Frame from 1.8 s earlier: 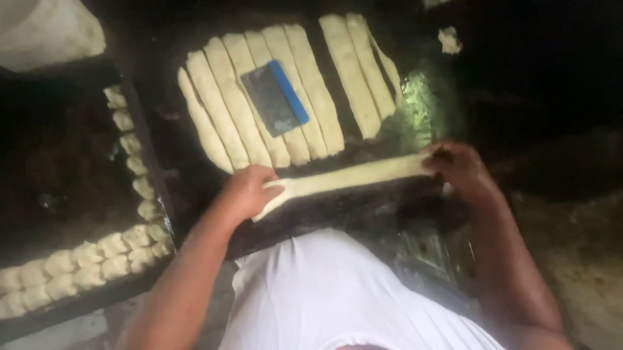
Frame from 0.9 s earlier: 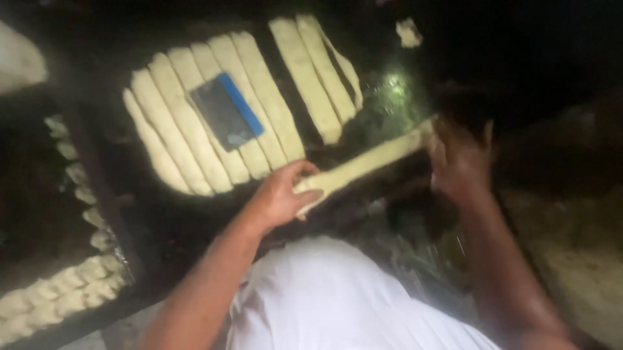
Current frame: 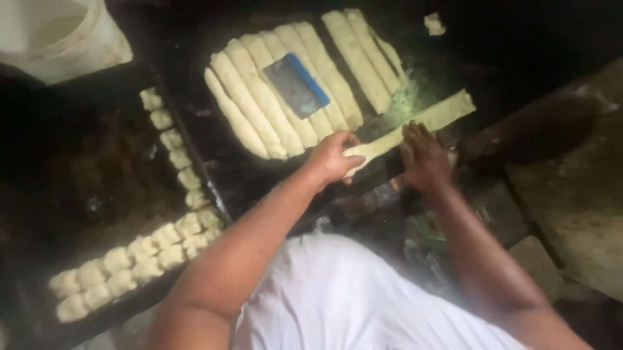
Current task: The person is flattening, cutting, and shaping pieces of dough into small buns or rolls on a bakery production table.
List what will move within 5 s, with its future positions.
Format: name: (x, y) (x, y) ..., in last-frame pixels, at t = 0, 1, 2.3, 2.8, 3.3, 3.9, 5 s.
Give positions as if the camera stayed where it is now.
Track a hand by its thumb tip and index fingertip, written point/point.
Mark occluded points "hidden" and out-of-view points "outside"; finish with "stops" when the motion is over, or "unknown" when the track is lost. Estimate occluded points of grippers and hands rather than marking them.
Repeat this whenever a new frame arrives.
long dough strip: (409, 131) (396, 144) (367, 164) (384, 156) (384, 156) (384, 156) hidden
dough scraper with blue handle: (297, 86) (297, 86) (297, 86) (302, 79) (347, 105) (313, 168) (441, 93)
left hand: (363, 158)/(358, 144) (342, 172)/(332, 158) (269, 198)/(269, 189) (282, 191)/(280, 186) (282, 184)/(286, 172) (286, 186)/(283, 168) (296, 170)/(287, 148)
right hand: (411, 136)/(412, 117) (354, 185)/(350, 170) (297, 225)/(284, 206) (324, 104)/(322, 88) (341, 101)/(339, 66) (325, 173)/(330, 132) (451, 81)/(454, 72)

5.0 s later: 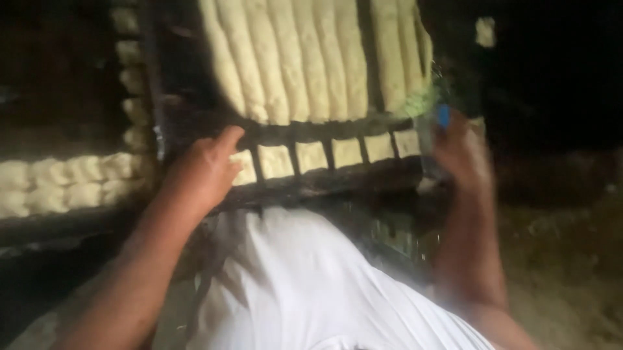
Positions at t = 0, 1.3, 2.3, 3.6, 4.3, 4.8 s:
dough scraper with blue handle: (433, 136) (310, 71) (294, 79) stops
small dough piece: (242, 167) (228, 196) (285, 184) (197, 168) (265, 162) (262, 174)
left hand: (240, 166)/(239, 136) (229, 198)/(228, 186) (284, 177)/(283, 165) (216, 170)/(208, 149) (274, 164)/(270, 150) (269, 180)/(270, 156)
right hand: (450, 125)/(457, 116) (323, 94)/(326, 59) (300, 190)/(299, 186) (290, 177)/(288, 173) (308, 210)/(300, 204) (282, 193)/(273, 176)

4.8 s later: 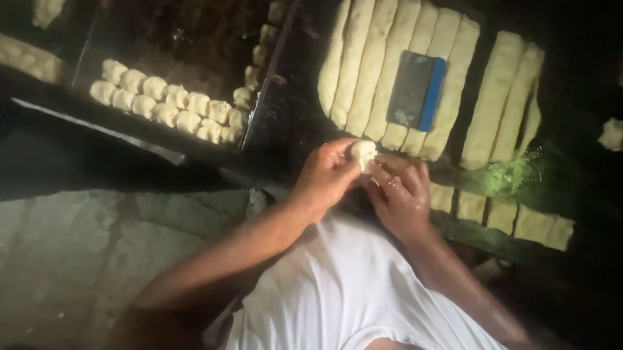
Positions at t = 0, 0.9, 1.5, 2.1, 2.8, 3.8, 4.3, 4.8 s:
small dough piece: (363, 154) (274, 124) (253, 104) (244, 98) (234, 91) stops
small dough piece: (351, 160) (351, 160) (351, 160) (351, 160) (335, 143) (356, 151) (357, 142) (363, 155)
small dough piece: (387, 171) (387, 171) (387, 171) (387, 171) (358, 177) hidden hidden hidden
left hand: (361, 164)/(370, 145) (262, 127)/(251, 87) (237, 96)/(245, 91) (277, 105)/(278, 82) (345, 153)/(338, 125) (359, 160)/(362, 147) (359, 152)/(374, 151) (364, 150)/(369, 143)
right hand: (366, 180)/(371, 160) (289, 130)/(276, 110) (311, 92)/(297, 86) (403, 167)/(407, 158) (344, 192)/(353, 162) (376, 170)/(373, 160) (374, 161)/(375, 147) (374, 168)/(375, 158)

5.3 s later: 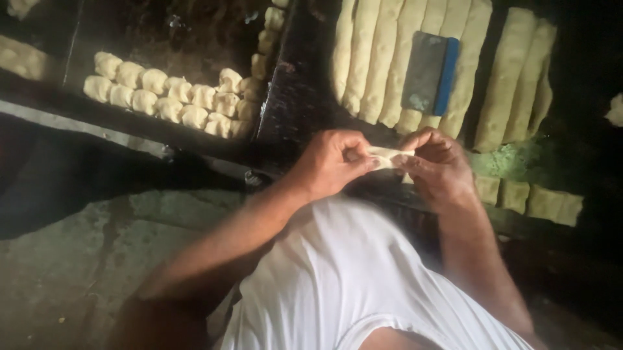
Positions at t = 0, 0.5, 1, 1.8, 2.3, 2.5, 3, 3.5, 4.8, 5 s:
small dough piece: (386, 157) (334, 146) (318, 136) (184, 78) (173, 46) (220, 55) (249, 57) hidden (204, 50) (204, 50)
small dough piece: (428, 167) (428, 167) (428, 167) (428, 167) (428, 167) (428, 167) (428, 167) (428, 167) (355, 145) (346, 148)
left hand: (375, 161)/(367, 162) (331, 151)/(323, 154) (334, 146)/(344, 134) (223, 109)/(202, 64) (215, 56)/(218, 45) (250, 68)/(253, 62) (259, 56)/(261, 54) (260, 46)/(256, 28) (338, 140)/(348, 138) (340, 136)/(352, 138)
right hand: (404, 158)/(408, 149) (381, 141)/(383, 120) (345, 137)/(347, 133) (256, 98)/(256, 83) (294, 44)/(286, 38) (355, 89)/(348, 77) (433, 145)/(434, 139) (445, 156)/(447, 143) (354, 140)/(362, 123) (344, 164)/(352, 145)

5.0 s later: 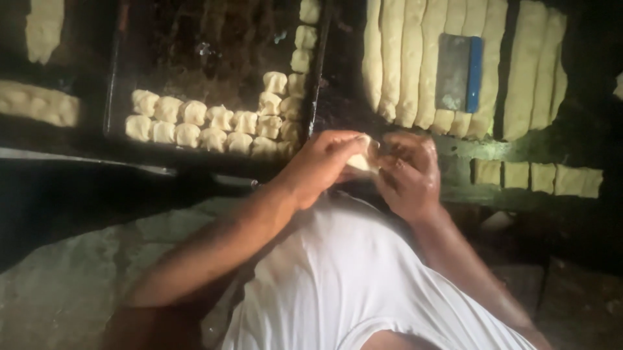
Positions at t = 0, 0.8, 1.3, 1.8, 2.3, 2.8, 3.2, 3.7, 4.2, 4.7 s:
small dough piece: (363, 156) (395, 155) (353, 133) (330, 135) (339, 124) (300, 109) (229, 46) (231, 54) (253, 49) (238, 33)
small dough piece: (487, 172) (487, 172) (487, 172) (487, 172) (487, 172) (487, 172) (487, 172) (487, 172) (487, 172) (396, 169)
left hand: (362, 145)/(373, 147) (397, 170)/(405, 150) (358, 142)/(357, 121) (336, 143)/(332, 126) (343, 138)/(341, 115) (297, 124)/(300, 111) (197, 66)/(162, 24) (228, 48)/(227, 47) (240, 43)/(249, 48) (359, 153)/(360, 131)
right hand: (366, 172)/(374, 154) (395, 166)/(412, 153) (375, 167)/(378, 157) (346, 174)/(339, 156) (360, 162)/(354, 133) (301, 100)/(288, 84) (237, 49)/(236, 38) (303, 52)/(298, 42) (479, 147)/(475, 139) (411, 167)/(412, 157)

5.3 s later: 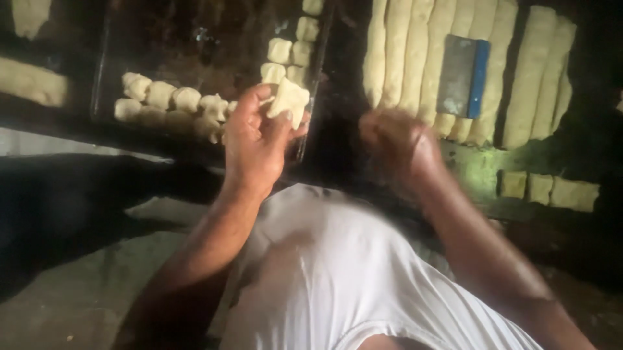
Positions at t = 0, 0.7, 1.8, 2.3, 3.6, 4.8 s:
small dough piece: (289, 101) (341, 119) (395, 149) (388, 150) (380, 154) (328, 120)
left hand: (289, 111)/(282, 86) (334, 124)/(338, 114) (403, 153)/(402, 143) (368, 162)/(354, 166) (375, 156)/(383, 146) (228, 88)/(203, 46)
right hand: (365, 143)/(361, 138) (362, 126)/(363, 116) (415, 139)/(413, 123) (442, 119)/(454, 120) (387, 161)/(395, 150) (341, 113)/(341, 87)

